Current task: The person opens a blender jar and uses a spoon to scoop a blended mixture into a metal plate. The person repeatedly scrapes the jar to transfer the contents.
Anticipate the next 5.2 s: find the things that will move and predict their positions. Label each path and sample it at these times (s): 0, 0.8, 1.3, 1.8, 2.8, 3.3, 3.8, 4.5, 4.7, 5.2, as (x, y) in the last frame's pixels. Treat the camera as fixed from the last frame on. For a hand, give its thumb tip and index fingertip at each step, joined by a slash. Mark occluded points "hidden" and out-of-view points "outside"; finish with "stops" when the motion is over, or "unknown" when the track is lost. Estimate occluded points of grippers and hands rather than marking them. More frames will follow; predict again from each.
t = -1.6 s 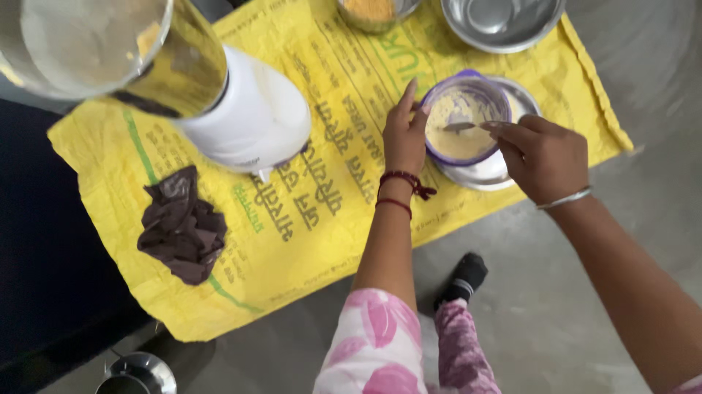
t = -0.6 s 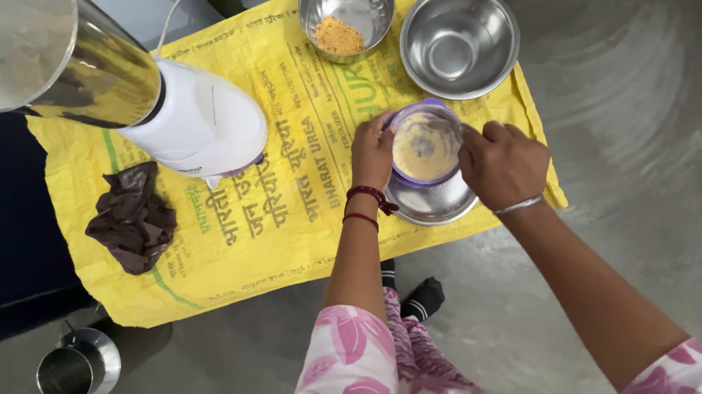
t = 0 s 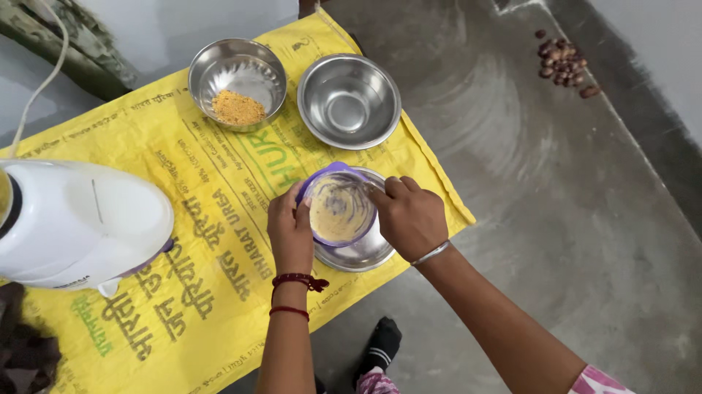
purple-rimmed blender jar lid: (338, 206) (350, 208) (358, 192) (337, 191) (330, 192) (331, 194) (327, 185) (335, 180) (334, 180) (329, 181)
metal spoon: (361, 186) (351, 224) (372, 215) (375, 206) (379, 221) (367, 218) (371, 207) (383, 201) (377, 199) (373, 197)
left hand: (306, 200)/(301, 183) (316, 209)/(311, 187) (321, 205)/(312, 189) (316, 204)/(304, 188) (307, 210)/(295, 194) (308, 209)/(300, 193) (305, 202)/(293, 188) (315, 201)/(303, 186) (316, 204)/(304, 188) (315, 211)/(301, 204)
right hand: (384, 207)/(371, 194) (371, 244)/(363, 229) (374, 235)/(359, 217) (387, 217)/(378, 206) (391, 232)/(389, 229) (384, 231)/(384, 220) (386, 217)/(384, 212) (401, 213)/(392, 208) (398, 211)/(392, 207) (395, 205)/(387, 200)

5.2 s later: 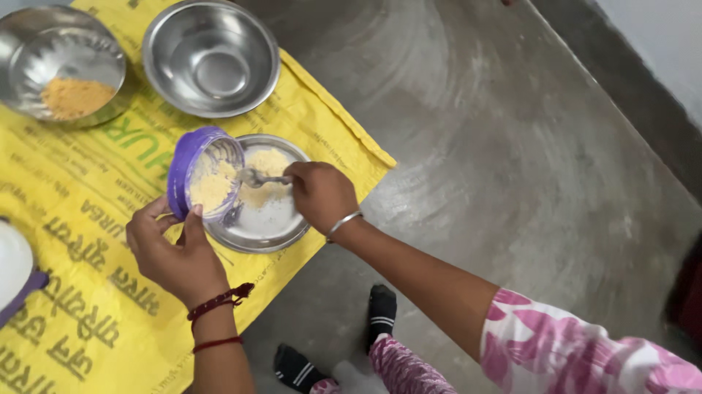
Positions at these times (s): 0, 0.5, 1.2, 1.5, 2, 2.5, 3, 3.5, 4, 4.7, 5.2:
purple-rimmed blender jar lid: (206, 174) (210, 191) (205, 207) (211, 202) (211, 200) (206, 194) (213, 187) (207, 181) (209, 164) (235, 173) (239, 178)
metal spoon: (269, 178) (261, 179) (275, 194) (256, 206) (260, 191) (271, 179) (273, 187) (264, 190) (268, 174) (281, 181) (282, 170)
left hand: (200, 213)/(174, 212) (210, 221)/(182, 221) (207, 238)/(175, 238) (207, 236)/(179, 234) (208, 230)/(179, 229) (206, 228)/(178, 225) (210, 221)/(183, 219) (206, 213)/(178, 210) (194, 196)/(173, 194) (232, 204)/(204, 200) (234, 208)/(208, 205)
right hand: (297, 182)/(288, 178) (287, 173)/(281, 171) (305, 188)/(300, 183) (287, 203)/(280, 198) (288, 187)/(283, 188) (298, 179)/(292, 186) (298, 187)/(294, 194) (292, 192)/(287, 197) (299, 193)/(294, 197) (304, 186)/(302, 190) (302, 175)/(298, 178)

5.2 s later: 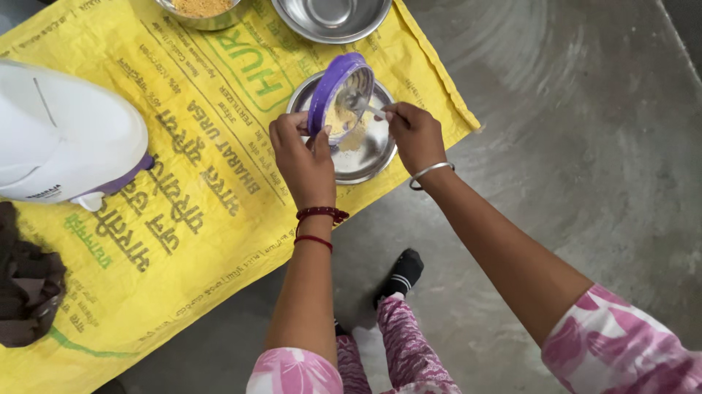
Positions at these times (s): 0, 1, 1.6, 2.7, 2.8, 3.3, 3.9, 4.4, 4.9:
purple-rimmed blender jar lid: (340, 101) (322, 95) (321, 94) (322, 91) (320, 87) (306, 87) (304, 79) stops
metal spoon: (371, 108) (374, 128) (367, 126) (349, 114) (353, 117) (354, 154) (359, 119) (363, 117) (364, 125)
left hand: (327, 129)/(308, 120) (305, 131)/(283, 120) (306, 129)/(282, 119) (304, 130)/(288, 117) (302, 128)/(287, 115) (296, 122)/(279, 113) stops
right hand: (389, 116)/(383, 119) (396, 135)/(390, 134) (386, 135)/(381, 135) (380, 125)/(372, 124) (379, 124)/(373, 123) (380, 151)/(375, 144) (381, 126)/(380, 120) (379, 127)/(379, 122) (389, 134)/(385, 127)

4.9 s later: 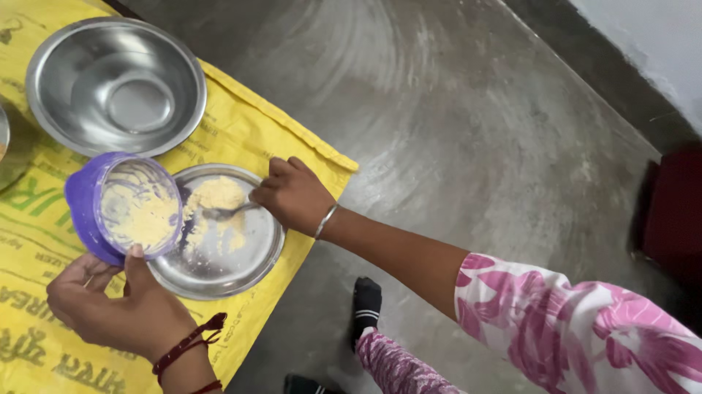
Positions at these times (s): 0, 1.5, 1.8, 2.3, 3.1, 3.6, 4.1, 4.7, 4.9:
purple-rimmed blender jar lid: (125, 208) (135, 208) (132, 211) (140, 214) (151, 221) (163, 220) (163, 213) (148, 204) (144, 204)
metal spoon: (235, 210) (220, 226) (217, 249) (227, 264) (210, 213) (214, 207) (215, 206) (209, 229) (238, 211)
left hand: (142, 255)/(108, 267) (143, 252)/(104, 262) (141, 256)/(102, 264) (149, 257)/(113, 263) (157, 267)/(121, 265) (167, 261)/(129, 255) (165, 255)/(126, 247) (162, 250)/(120, 246) (159, 255)/(113, 248)
right hand: (267, 207)/(260, 201) (242, 232)/(230, 220) (237, 244)/(228, 236) (254, 259)/(243, 246) (244, 211)/(238, 204) (241, 206)/(237, 203) (243, 202)/(239, 199) (231, 224)/(229, 223) (263, 226)/(263, 223)

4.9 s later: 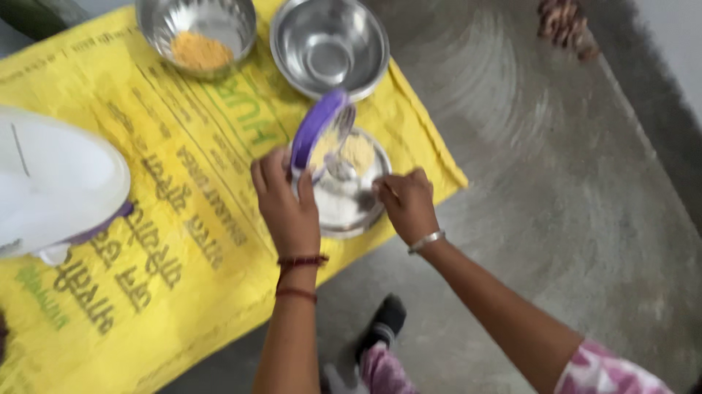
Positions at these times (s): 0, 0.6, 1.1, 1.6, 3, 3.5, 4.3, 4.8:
purple-rimmed blender jar lid: (322, 136) (322, 150) (315, 150) (310, 153) (328, 160) (314, 155) (315, 160) (304, 161)
metal spoon: (359, 178) (366, 184) (339, 188) (335, 193) (332, 188) (361, 163) (349, 172) (333, 178)
left hand: (307, 179)/(287, 156) (306, 186)/(288, 167) (301, 191)/(281, 168) (295, 194)/(280, 174) (306, 193)/(291, 175) (298, 194)/(278, 186) (293, 191)/(274, 175) (281, 191)/(262, 176)
right hand: (372, 199)/(372, 198) (384, 189)/(382, 185) (366, 196)/(361, 196) (354, 203)/(351, 202) (355, 196)/(349, 197) (378, 169)/(374, 173) (363, 190)/(357, 174) (352, 193)/(343, 176)

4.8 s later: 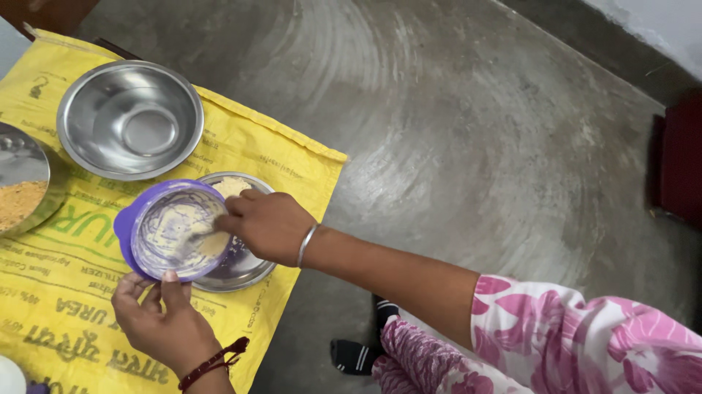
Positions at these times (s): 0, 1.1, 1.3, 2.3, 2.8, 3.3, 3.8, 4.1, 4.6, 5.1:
purple-rimmed blender jar lid: (175, 232) (182, 227) (178, 228) (170, 224) (173, 229) (156, 221) (169, 222) (174, 218) (170, 214) (169, 212)
metal spoon: (206, 232) (186, 225) (224, 233) (222, 222) (221, 217) (217, 216) (227, 209) (203, 206) (200, 225) (207, 199)
left hand: (172, 273)/(142, 274) (179, 269)/(148, 271) (176, 267)/(146, 270) (177, 262)/(141, 262) (175, 260)/(138, 260) (162, 264)/(123, 268) (171, 264)/(135, 262) (176, 259)/(143, 260) (171, 263)/(142, 259) (167, 257)/(137, 257)
right hand: (234, 231)/(216, 222) (243, 236)/(208, 227) (258, 235)/(216, 230) (268, 218)/(231, 216) (260, 213)/(229, 210) (255, 214)/(222, 209) (260, 208)/(231, 201) (242, 206)/(220, 199) (228, 221)/(206, 215) (235, 200)/(220, 193)

